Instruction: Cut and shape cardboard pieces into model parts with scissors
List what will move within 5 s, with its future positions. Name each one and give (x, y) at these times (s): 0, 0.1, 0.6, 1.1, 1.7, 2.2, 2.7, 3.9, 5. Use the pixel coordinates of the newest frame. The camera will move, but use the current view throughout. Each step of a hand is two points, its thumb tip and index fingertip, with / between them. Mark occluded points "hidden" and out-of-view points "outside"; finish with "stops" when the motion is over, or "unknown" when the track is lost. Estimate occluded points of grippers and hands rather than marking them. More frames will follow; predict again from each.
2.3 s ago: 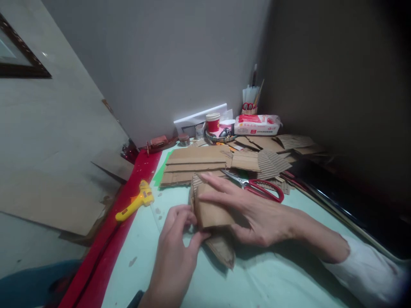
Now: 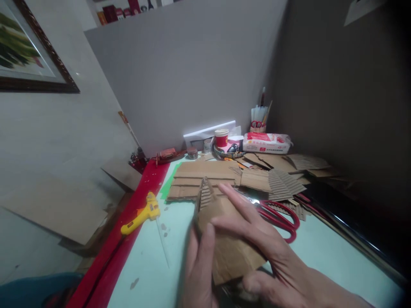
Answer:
boat-shaped cardboard hull: (222, 252) (221, 252) (226, 267) (224, 264) (225, 257) (225, 258) (225, 258) (204, 238) (208, 262)
rectangular corrugated cardboard piece: (228, 241) (227, 241) (230, 240) (232, 239) (231, 239) (232, 238) (232, 236) (228, 231) (209, 242)
left hand: (214, 242)/(209, 217) (215, 242)/(209, 217) (201, 220)/(229, 219) (197, 218)/(218, 213) (198, 225)/(216, 212) unknown
right hand: (237, 288)/(214, 222) (232, 279)/(212, 222) (232, 261)/(214, 221) (232, 263)/(214, 220) (231, 258)/(218, 215) (232, 260)/(221, 212) (229, 271)/(219, 203) (226, 219)/(220, 230) (219, 225)/(215, 195)

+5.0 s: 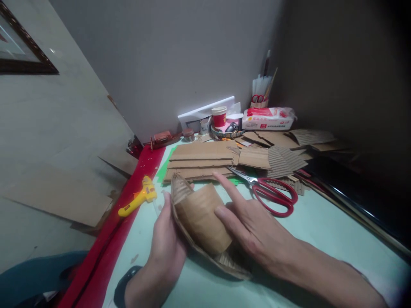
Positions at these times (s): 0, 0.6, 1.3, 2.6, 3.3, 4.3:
boat-shaped cardboard hull: (204, 238) (206, 233) (209, 228) (213, 238) (214, 242) hidden
rectangular corrugated cardboard piece: (204, 220) (214, 217) (209, 231) (214, 235) (218, 229) (259, 191)
right hand: (214, 203)/(211, 175) (218, 203)/(213, 180) (213, 276)/(200, 197) (218, 258)/(187, 216) (233, 246)/(195, 201) (248, 184)/(249, 156)

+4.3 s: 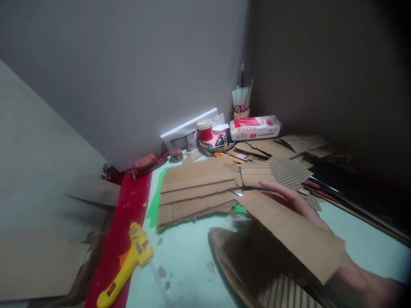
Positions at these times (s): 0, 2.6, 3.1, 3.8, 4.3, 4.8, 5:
rectangular corrugated cardboard piece: (292, 233) hidden hidden outside (218, 286) (221, 280) (223, 275)

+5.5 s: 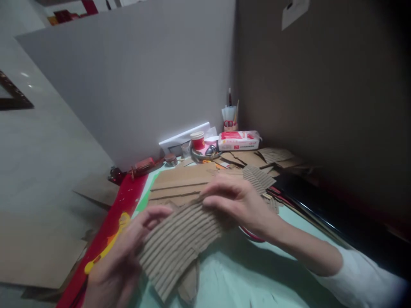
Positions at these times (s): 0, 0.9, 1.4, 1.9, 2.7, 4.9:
rectangular corrugated cardboard piece: (183, 240) (139, 219) (131, 224) (137, 225) (135, 223) (167, 241)
red-handled scissors: (252, 235) (235, 233) (228, 232) (216, 247) (218, 249) hidden
left hand: (154, 218)/(174, 216) (141, 204)/(135, 207) (126, 213)/(120, 213) (142, 214)/(129, 220) (148, 219)/(132, 221) (159, 225)/(151, 215)

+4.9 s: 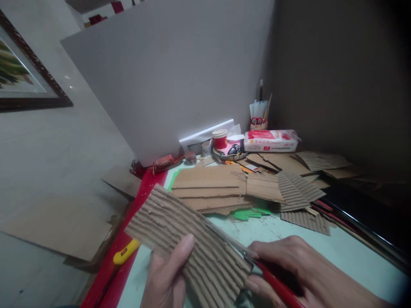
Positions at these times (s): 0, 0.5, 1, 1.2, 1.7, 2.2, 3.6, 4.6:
rectangular corrugated cardboard piece: (191, 248) (198, 255) (201, 262) (208, 263) (216, 274) hidden (226, 285) (220, 282)
left hand: (185, 231)/(173, 217) (182, 230)/(165, 213) (180, 229)/(169, 213) (185, 228)/(171, 213) (195, 233)/(180, 214) unknown

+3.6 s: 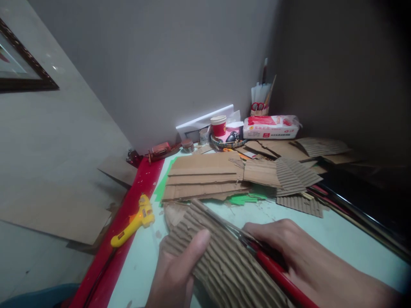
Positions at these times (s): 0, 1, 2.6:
rectangular corrugated cardboard piece: (222, 264) (215, 261) (212, 263)
red-handled scissors: (262, 258) (254, 257) (283, 207)
left hand: (210, 227)/(207, 208) (198, 224)/(186, 199) (191, 218)/(186, 210)
right hand: (240, 253)/(254, 275) (234, 273)/(253, 271) (259, 206)/(282, 212)

